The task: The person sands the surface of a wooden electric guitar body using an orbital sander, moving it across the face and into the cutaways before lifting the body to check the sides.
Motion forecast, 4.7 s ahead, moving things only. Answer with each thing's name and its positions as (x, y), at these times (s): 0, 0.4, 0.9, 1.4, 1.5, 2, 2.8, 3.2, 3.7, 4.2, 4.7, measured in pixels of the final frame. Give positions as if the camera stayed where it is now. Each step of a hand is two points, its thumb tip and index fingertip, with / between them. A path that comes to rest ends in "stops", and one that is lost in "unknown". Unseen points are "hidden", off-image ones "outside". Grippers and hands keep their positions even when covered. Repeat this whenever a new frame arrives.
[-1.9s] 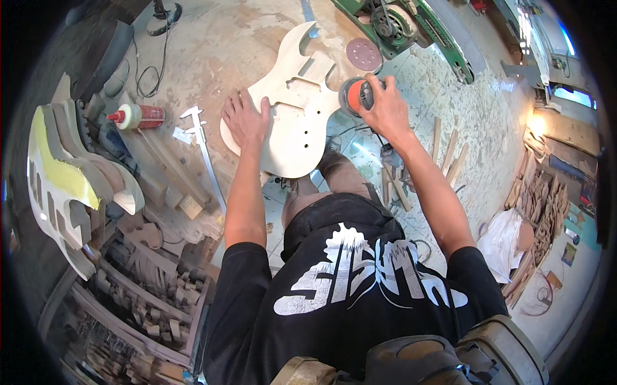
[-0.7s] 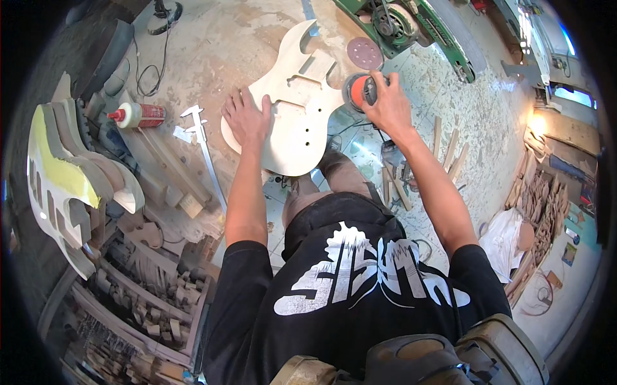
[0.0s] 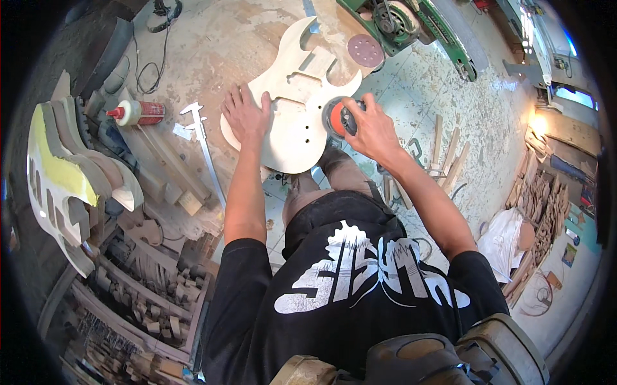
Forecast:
orange and black orbital sander: (342, 117) (342, 125) (358, 132) (342, 123) (344, 123) (342, 111) (345, 98) (334, 113) (345, 142) (341, 139) (339, 140)
right hand: (350, 132)/(346, 103) (349, 138)/(343, 108) (360, 143)/(357, 115) (350, 137)/(343, 108) (352, 137)/(344, 108) (350, 125)/(343, 95) (352, 115)/(344, 88) (347, 132)/(332, 107) (355, 158)/(343, 132) (352, 156)/(340, 129) (350, 158)/(338, 131)

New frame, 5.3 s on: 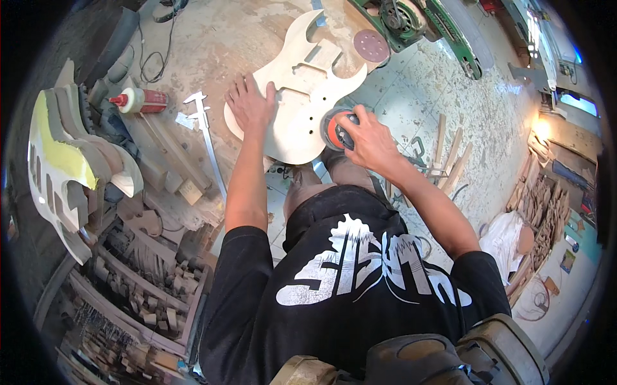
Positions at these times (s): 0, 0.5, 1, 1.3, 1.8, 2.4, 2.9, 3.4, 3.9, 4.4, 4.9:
orange and black orbital sander: (340, 130) (354, 138) (335, 137) (334, 144) (328, 149) (322, 155) (375, 99) (372, 95) (373, 83) (418, 123) (410, 147)
left hand: (271, 85)/(246, 73) (270, 85)/(245, 74) (272, 85)/(247, 73) (273, 85)/(249, 74) (272, 83)/(247, 72) (271, 84)/(246, 73) (270, 86)/(246, 74) (269, 87)/(245, 75) (267, 88)/(243, 76) (269, 95)/(247, 78) (271, 142)/(243, 135)
right hand: (353, 148)/(339, 120) (365, 154)/(358, 126) (347, 156)/(336, 130) (343, 166)/(332, 142) (340, 174)/(325, 151) (335, 177)/(317, 154) (381, 112)/(382, 84) (377, 105)/(378, 78) (376, 93)/(381, 68) (418, 129)/(436, 110) (413, 153)/(429, 133)

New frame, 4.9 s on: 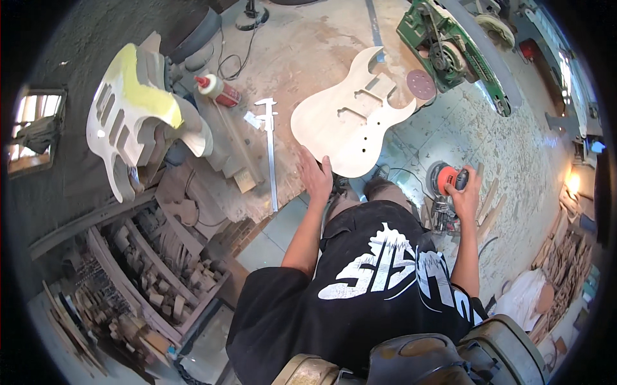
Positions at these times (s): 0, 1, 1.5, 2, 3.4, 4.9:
unfinished wooden electric guitar body: (349, 117) (352, 115) (343, 101) (337, 77) (337, 96) (311, 35)
orange and black orbital sander: (447, 179) (418, 144) (451, 170) (418, 130) (408, 81) (409, 89)
left hand: (326, 158)/(301, 146) (340, 168)/(345, 172) (307, 140)/(326, 143) (275, 111)/(298, 112) (283, 136)/(295, 132) (322, 67)/(287, 67)
right hand: (450, 185)/(465, 167) (421, 152)/(434, 122) (451, 174)/(471, 154) (418, 135)/(433, 107) (409, 89)/(408, 62) (405, 97)/(406, 70)

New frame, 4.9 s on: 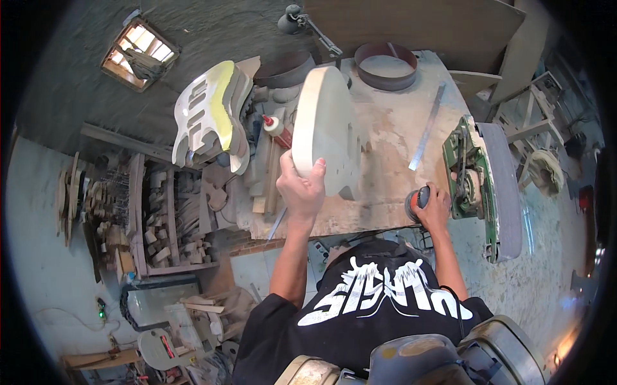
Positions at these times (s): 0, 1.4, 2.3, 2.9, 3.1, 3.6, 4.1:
unfinished wooden electric guitar body: (326, 133) (389, 151) (363, 123) (361, 106) (361, 105) (363, 103) (358, 115)
left hand: (319, 159)/(300, 149) (383, 193)/(365, 159) (367, 133)/(341, 99) (363, 121)/(350, 100) (363, 120)/(349, 100) (371, 136)/(352, 115) (367, 153)/(346, 131)
right hand: (417, 207)/(430, 183) (413, 107)/(419, 92) (400, 137)/(400, 128) (385, 182)/(384, 176) (386, 182)/(384, 176) (394, 135)/(402, 112) (365, 91)/(356, 74)

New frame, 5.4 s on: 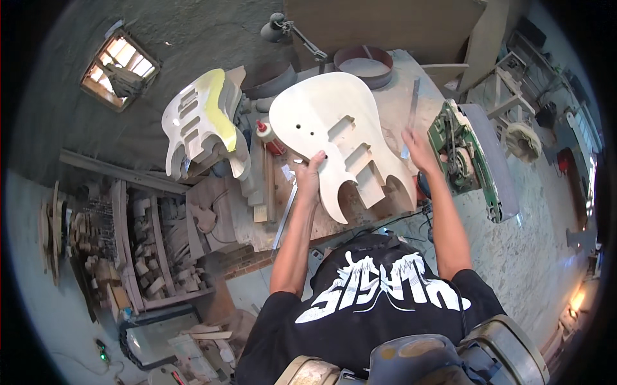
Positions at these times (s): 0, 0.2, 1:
unfinished wooden electric guitar body: (337, 137) (340, 149) (358, 187)
left hand: (321, 154)/(324, 152) (314, 159)/(322, 157) (320, 179)/(333, 179)
right hand: (401, 132)/(405, 125) (394, 169)/(383, 170) (401, 193)/(390, 199)

